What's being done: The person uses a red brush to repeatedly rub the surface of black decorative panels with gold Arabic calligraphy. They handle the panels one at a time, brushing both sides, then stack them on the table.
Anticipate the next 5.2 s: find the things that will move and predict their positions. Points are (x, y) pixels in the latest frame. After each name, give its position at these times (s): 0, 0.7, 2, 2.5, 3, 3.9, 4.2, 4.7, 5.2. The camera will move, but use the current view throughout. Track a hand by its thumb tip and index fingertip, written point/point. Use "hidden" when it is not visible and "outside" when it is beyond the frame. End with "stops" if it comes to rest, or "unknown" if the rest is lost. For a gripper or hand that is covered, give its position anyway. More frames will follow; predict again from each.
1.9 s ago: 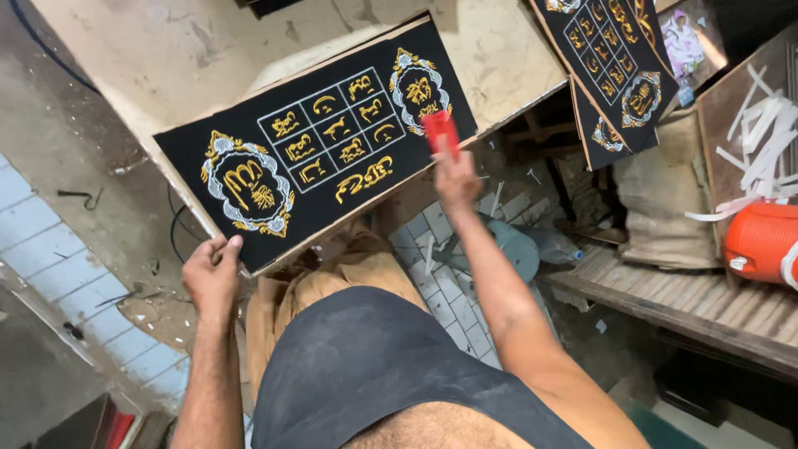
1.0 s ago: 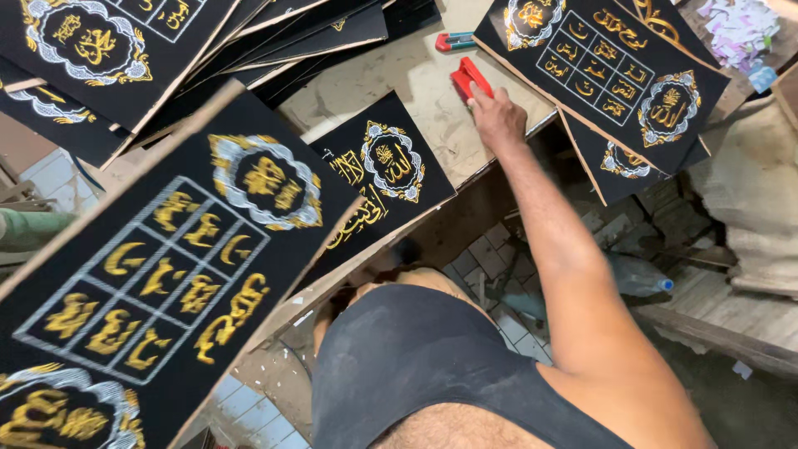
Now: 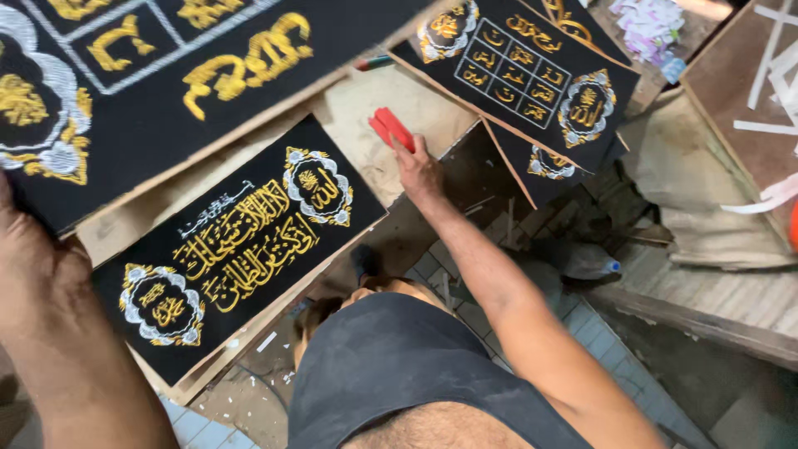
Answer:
red brush: (390, 128) (386, 130) (287, 164) (144, 295) (328, 224) (383, 159) (441, 96) (442, 75) (442, 75)
black panel with calligraphy grid: (175, 37) (495, 13) stops
black panel with two lines of gold calligraphy: (243, 247) (243, 247) (243, 247) (243, 247) (243, 247) (243, 247) (105, 305) (97, 244) (2, 18)
left hand: (1, 126)/(4, 96) (295, 159)/(270, 146) (168, 367)/(133, 357) (196, 356)/(171, 345) (152, 367)/(128, 351) (151, 363)/(136, 345) (144, 366)/(141, 361) (28, 370)/(48, 368) outside
right hand: (397, 155)/(393, 135) (391, 157)/(388, 138) (248, 199)/(227, 187) (132, 327)/(93, 322) (280, 266)/(300, 268) (327, 199)/(323, 178) (405, 137)/(413, 109) (315, 143)/(322, 119) outside

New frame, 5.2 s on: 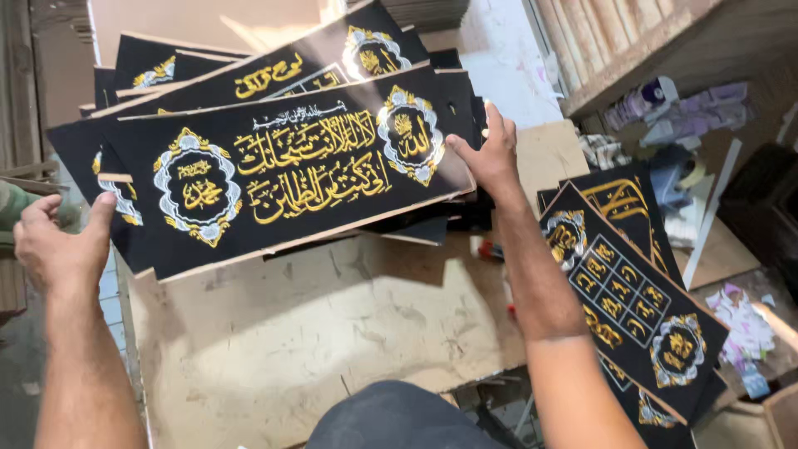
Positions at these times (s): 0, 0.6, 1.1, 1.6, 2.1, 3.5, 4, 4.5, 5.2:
black panel with two lines of gold calligraphy: (299, 168) (313, 166) (323, 319) hidden hidden hidden hidden hidden hidden
stack of assorted black calligraphy panels: (281, 112) (305, 148) (306, 282) (261, 353) (258, 369) (264, 427) (268, 421) stops
left hand: (110, 204)/(70, 207) (200, 184)/(168, 152) (161, 286)/(153, 286) outside/(33, 398) outside/(46, 407) outside outside outside outside
right hand: (451, 134)/(483, 107) (433, 151)/(460, 153) (439, 237)/(448, 231) (484, 332)/(456, 291) (494, 320)/(424, 271) (264, 405)/(226, 396) (255, 408)/(230, 377) (249, 414)/(218, 388) (257, 427)/(236, 409)

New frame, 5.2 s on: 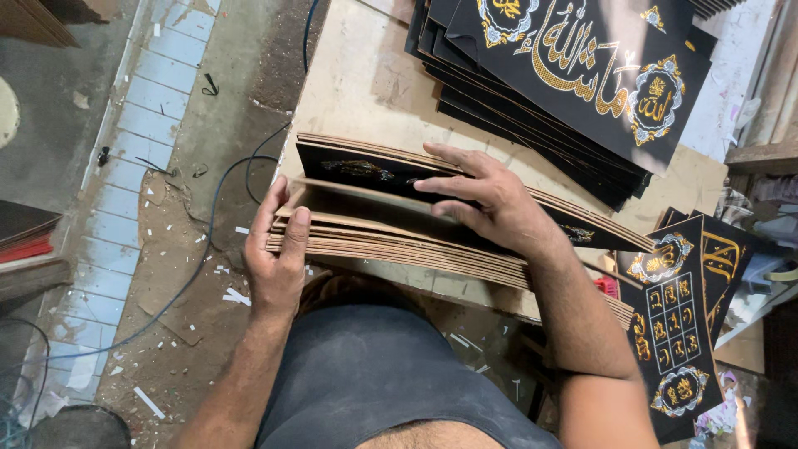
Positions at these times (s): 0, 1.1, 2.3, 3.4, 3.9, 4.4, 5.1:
stack of assorted black calligraphy panels: (424, 224) (434, 230) (445, 218) (458, 227) (462, 261) (395, 255) (448, 212)
left hand: (303, 214)/(286, 182) (310, 220)/(284, 178) (309, 227)/(278, 175) (308, 241)/(266, 170) (288, 212)/(251, 138) (268, 210)/(232, 154) (179, 169)/(222, 150)
right hand: (433, 226)/(419, 200) (438, 248)/(418, 208) (436, 262)/(413, 188) (436, 267)/(407, 195) (414, 255)/(398, 176) (530, 299)/(566, 278) (516, 273)/(527, 250)

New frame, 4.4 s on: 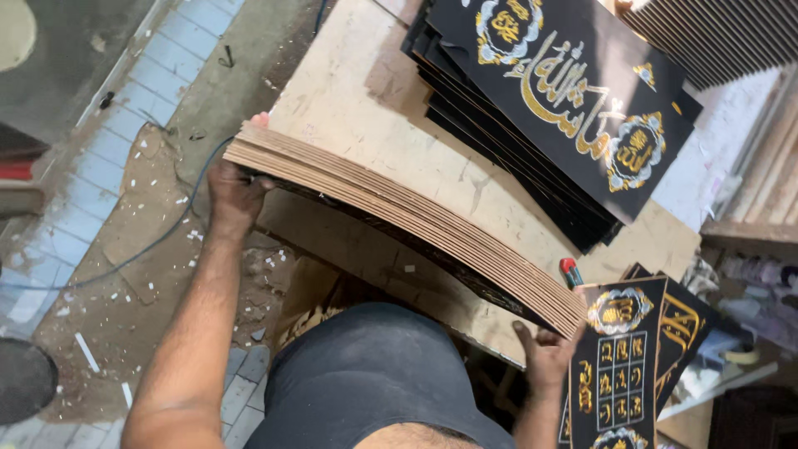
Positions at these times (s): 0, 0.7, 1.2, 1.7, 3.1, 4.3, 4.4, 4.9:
black panel with two lines of gold calligraphy: hidden hidden (556, 189) (650, 174) stops
stack of assorted black calligraphy panels: (405, 224) (458, 202) (555, 192) (650, 178) stops
stack of black panels with large gold calligraphy: (561, 100) (561, 100) (561, 100) (575, 109) (564, 147) (506, 206) (508, 208) (538, 220)
left hand: (279, 178)/(255, 120) (200, 123)/(245, 116) (351, 69)/(305, 58) (471, 27)/outside (441, 110)/(407, 113) (370, 167)/(373, 102) (362, 154)/(365, 70) (281, 137)/(322, 51)
right hand: (513, 321)/(551, 306) (502, 295)/(517, 275) (505, 246)/(551, 233) (632, 201)/(622, 215) (671, 158)/(666, 165) (599, 309)/(621, 290) (596, 312)/(614, 291) (636, 368)/(634, 284)

